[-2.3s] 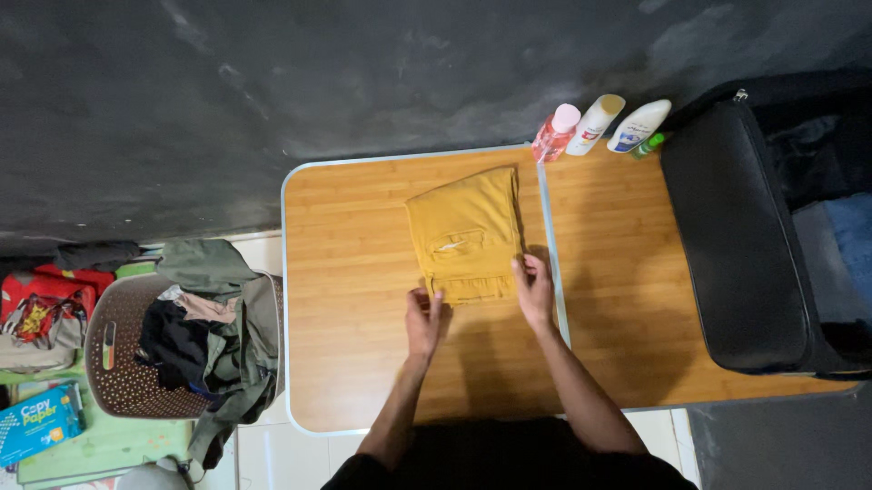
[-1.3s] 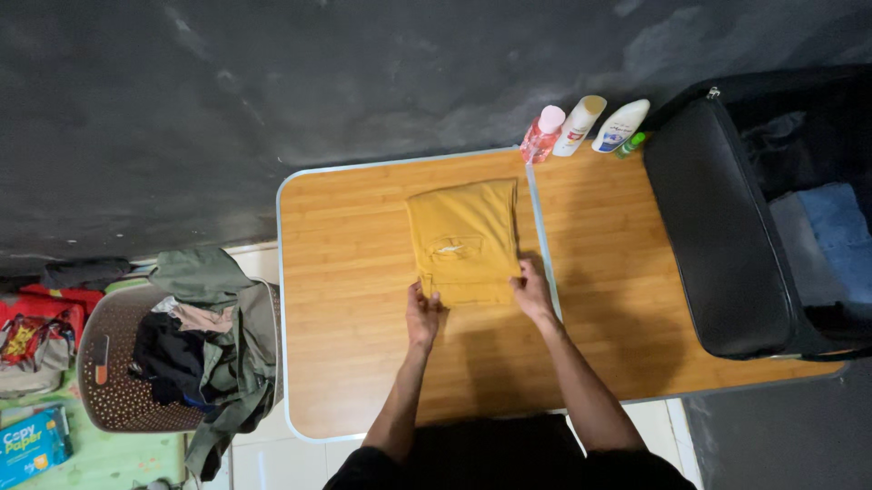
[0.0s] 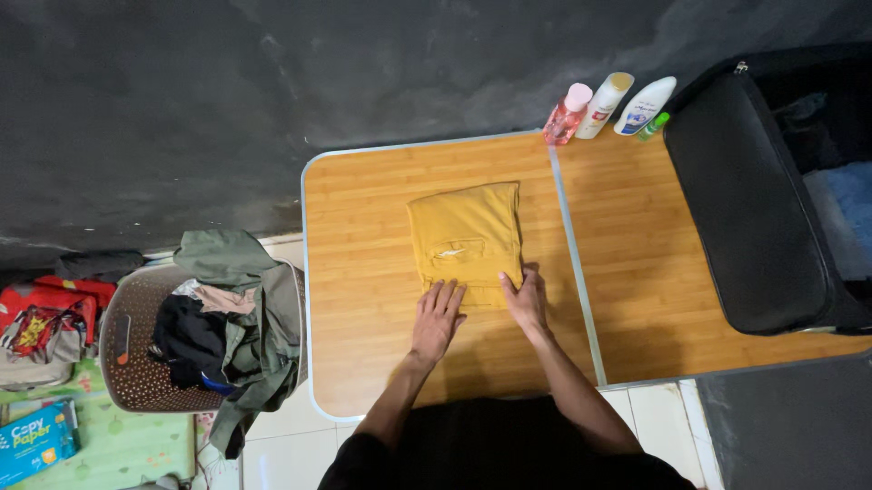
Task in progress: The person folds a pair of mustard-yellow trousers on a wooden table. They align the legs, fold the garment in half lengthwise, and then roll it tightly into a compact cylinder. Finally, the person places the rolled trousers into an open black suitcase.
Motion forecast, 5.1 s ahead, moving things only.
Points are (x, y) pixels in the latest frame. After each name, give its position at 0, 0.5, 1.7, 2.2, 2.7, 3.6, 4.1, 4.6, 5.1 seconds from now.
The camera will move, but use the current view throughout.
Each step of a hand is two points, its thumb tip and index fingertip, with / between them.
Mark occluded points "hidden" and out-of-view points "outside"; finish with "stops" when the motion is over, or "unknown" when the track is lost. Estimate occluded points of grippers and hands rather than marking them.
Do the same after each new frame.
mustard-yellow trousers: (467, 245) (467, 246) (461, 240) (461, 245) (454, 235) (459, 250) (454, 237) (452, 230) (453, 227)
left hand: (464, 317)/(462, 285) (446, 307)/(458, 281) (443, 294)/(453, 276) (468, 305)/(461, 274) (458, 293)/(458, 268) (462, 291)/(455, 284) (457, 269)/(449, 263) (453, 275)/(448, 257) (443, 276)/(452, 251)
right hand: (502, 275)/(519, 272) (498, 278)/(513, 279) (494, 290)/(492, 285) (490, 290)/(491, 286) (478, 297)/(472, 276) (467, 309)/(475, 284) (458, 295)/(462, 265) (464, 287)/(466, 261) (459, 283)/(468, 254)

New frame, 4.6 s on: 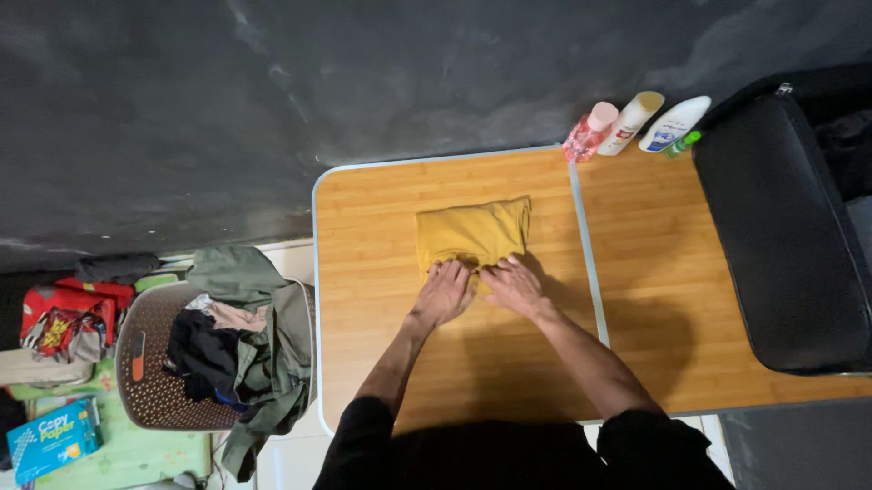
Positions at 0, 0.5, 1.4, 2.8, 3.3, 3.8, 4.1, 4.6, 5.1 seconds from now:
left hand: (473, 288)/(469, 268) (462, 286)/(472, 262) (461, 280)/(470, 252) (460, 279)/(468, 250) (469, 275)/(468, 246) (463, 278)/(470, 248) (469, 271)/(472, 244) (464, 275)/(471, 241) (464, 277)/(475, 239)
right hand: (483, 299)/(486, 272) (479, 295)/(489, 266) (481, 286)/(488, 250) (480, 288)/(483, 250) (476, 284)/(479, 246) (484, 287)/(483, 251) (485, 282)/(484, 242) (483, 281)/(483, 241) (490, 282)/(485, 239)

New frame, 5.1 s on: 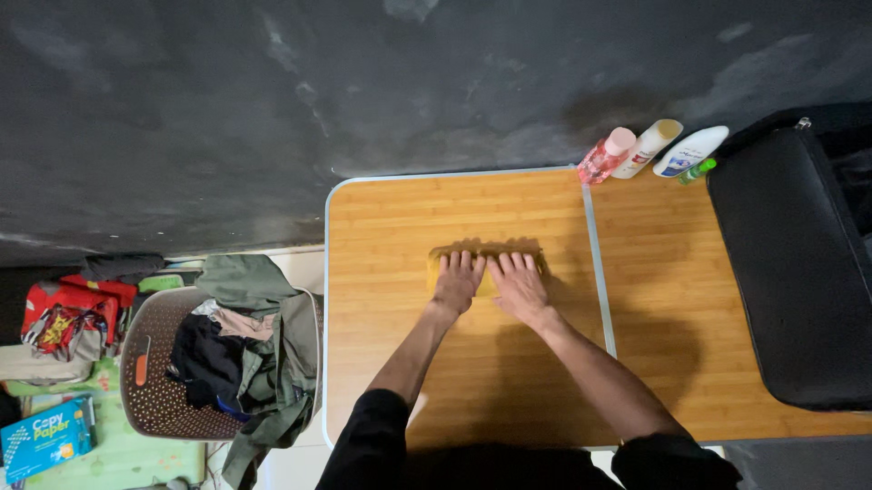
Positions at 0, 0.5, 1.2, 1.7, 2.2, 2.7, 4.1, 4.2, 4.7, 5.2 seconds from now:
mustard-yellow trousers: (486, 272) (482, 271) (479, 271) (483, 286) (497, 255) (513, 226) (520, 230) (519, 231) (509, 248) (487, 277)
left hand: (467, 293)/(480, 255) (477, 300)/(475, 247) (473, 300)/(468, 246) (469, 306)/(481, 247) (467, 267)/(456, 239) (471, 278)/(479, 294) (480, 286)/(483, 300) (477, 287)/(478, 298) (467, 304)/(466, 303) (460, 269)/(456, 259)
right hand: (493, 299)/(490, 257) (486, 301)/(487, 252) (484, 300)/(481, 245) (475, 305)/(482, 261) (494, 261)/(495, 241) (512, 226)/(519, 223) (518, 233)/(532, 219) (517, 236)/(529, 222) (505, 255)/(515, 239) (518, 267)/(508, 256)

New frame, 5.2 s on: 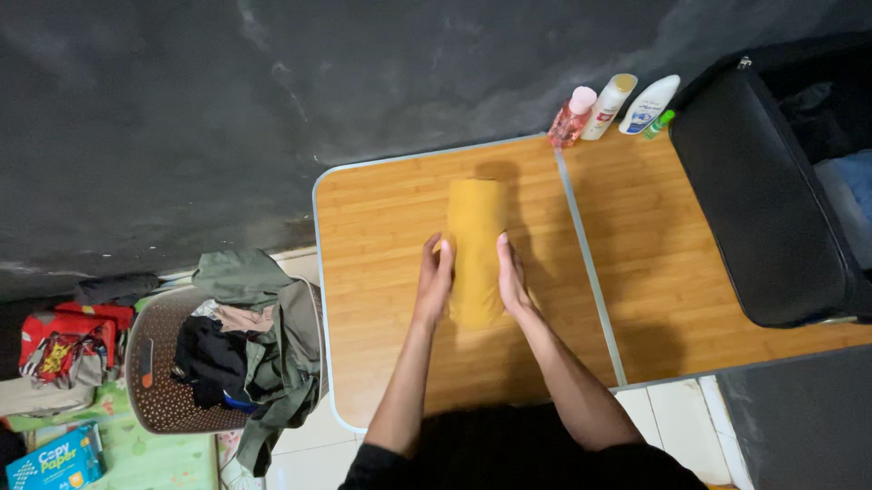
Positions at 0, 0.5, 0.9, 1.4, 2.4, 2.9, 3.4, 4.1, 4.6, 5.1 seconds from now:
mustard-yellow trousers: (477, 252) (490, 263) (532, 271) (585, 260) (629, 254) (658, 245) (818, 208) outside (836, 146) (808, 165)
left hand: (449, 246)/(445, 239) (495, 243)/(487, 228) (529, 229)/(517, 215) (577, 221)/(555, 209) (642, 289)/(596, 237) (657, 217)/(622, 191) (817, 181)/(778, 144) (770, 175)/(751, 160) (764, 183)/(761, 162) (758, 185)/(755, 164)
right hand: (505, 237)/(494, 230) (518, 247)/(502, 241) (558, 253)/(545, 239) (609, 241)/(600, 231) (648, 237)/(660, 209) (676, 229)/(692, 190) (846, 190)/(852, 149) outside (847, 143)/outside (822, 151)/(848, 127)

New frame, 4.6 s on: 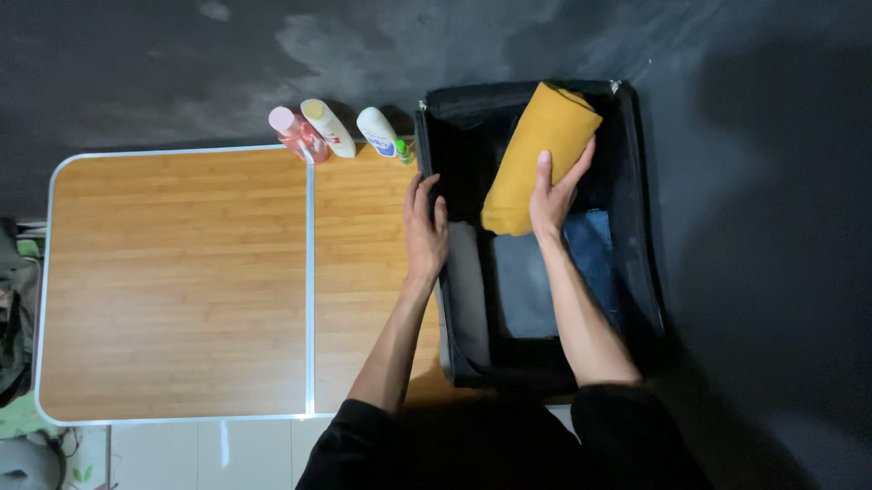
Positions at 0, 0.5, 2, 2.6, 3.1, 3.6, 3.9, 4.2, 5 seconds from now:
mustard-yellow trousers: (540, 159) (513, 179) (478, 190) (472, 191) (465, 193) (462, 195) (470, 191) (483, 185) (483, 191)
left hand: (439, 199)/(434, 178) (439, 201)/(434, 178) (443, 207)/(439, 183) (444, 205)/(439, 182) (443, 205)/(439, 182) (441, 204)/(438, 181) (444, 204)/(440, 181) (445, 203)/(443, 180) (494, 325)/(494, 315)
right hand: (543, 157)/(590, 137) (516, 164)/(555, 137) (481, 178)/(509, 159) (474, 178)/(501, 157) (461, 180)/(489, 155) (460, 182)/(485, 156) (468, 175)/(494, 149) (484, 170)/(517, 142) (487, 175)/(516, 153)

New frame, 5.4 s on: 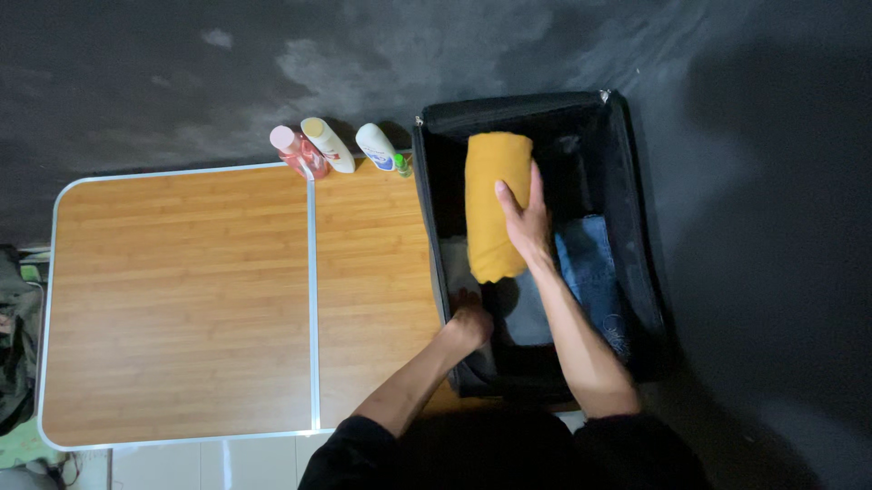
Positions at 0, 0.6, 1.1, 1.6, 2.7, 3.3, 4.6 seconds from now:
mustard-yellow trousers: (497, 207) (497, 277) (491, 282) (487, 288) (470, 287) (469, 291) (466, 294)
left hand: (481, 329)/(478, 324) (481, 318)/(486, 301) (473, 321)/(476, 305) (472, 289)/(474, 273) (450, 257)/(459, 235) (458, 246)/(454, 216) (441, 254)/(454, 219)
right hand: (500, 187)/(530, 159) (490, 259)/(522, 225) (483, 264)/(517, 232) (476, 276)/(511, 240) (463, 280)/(486, 246) stops

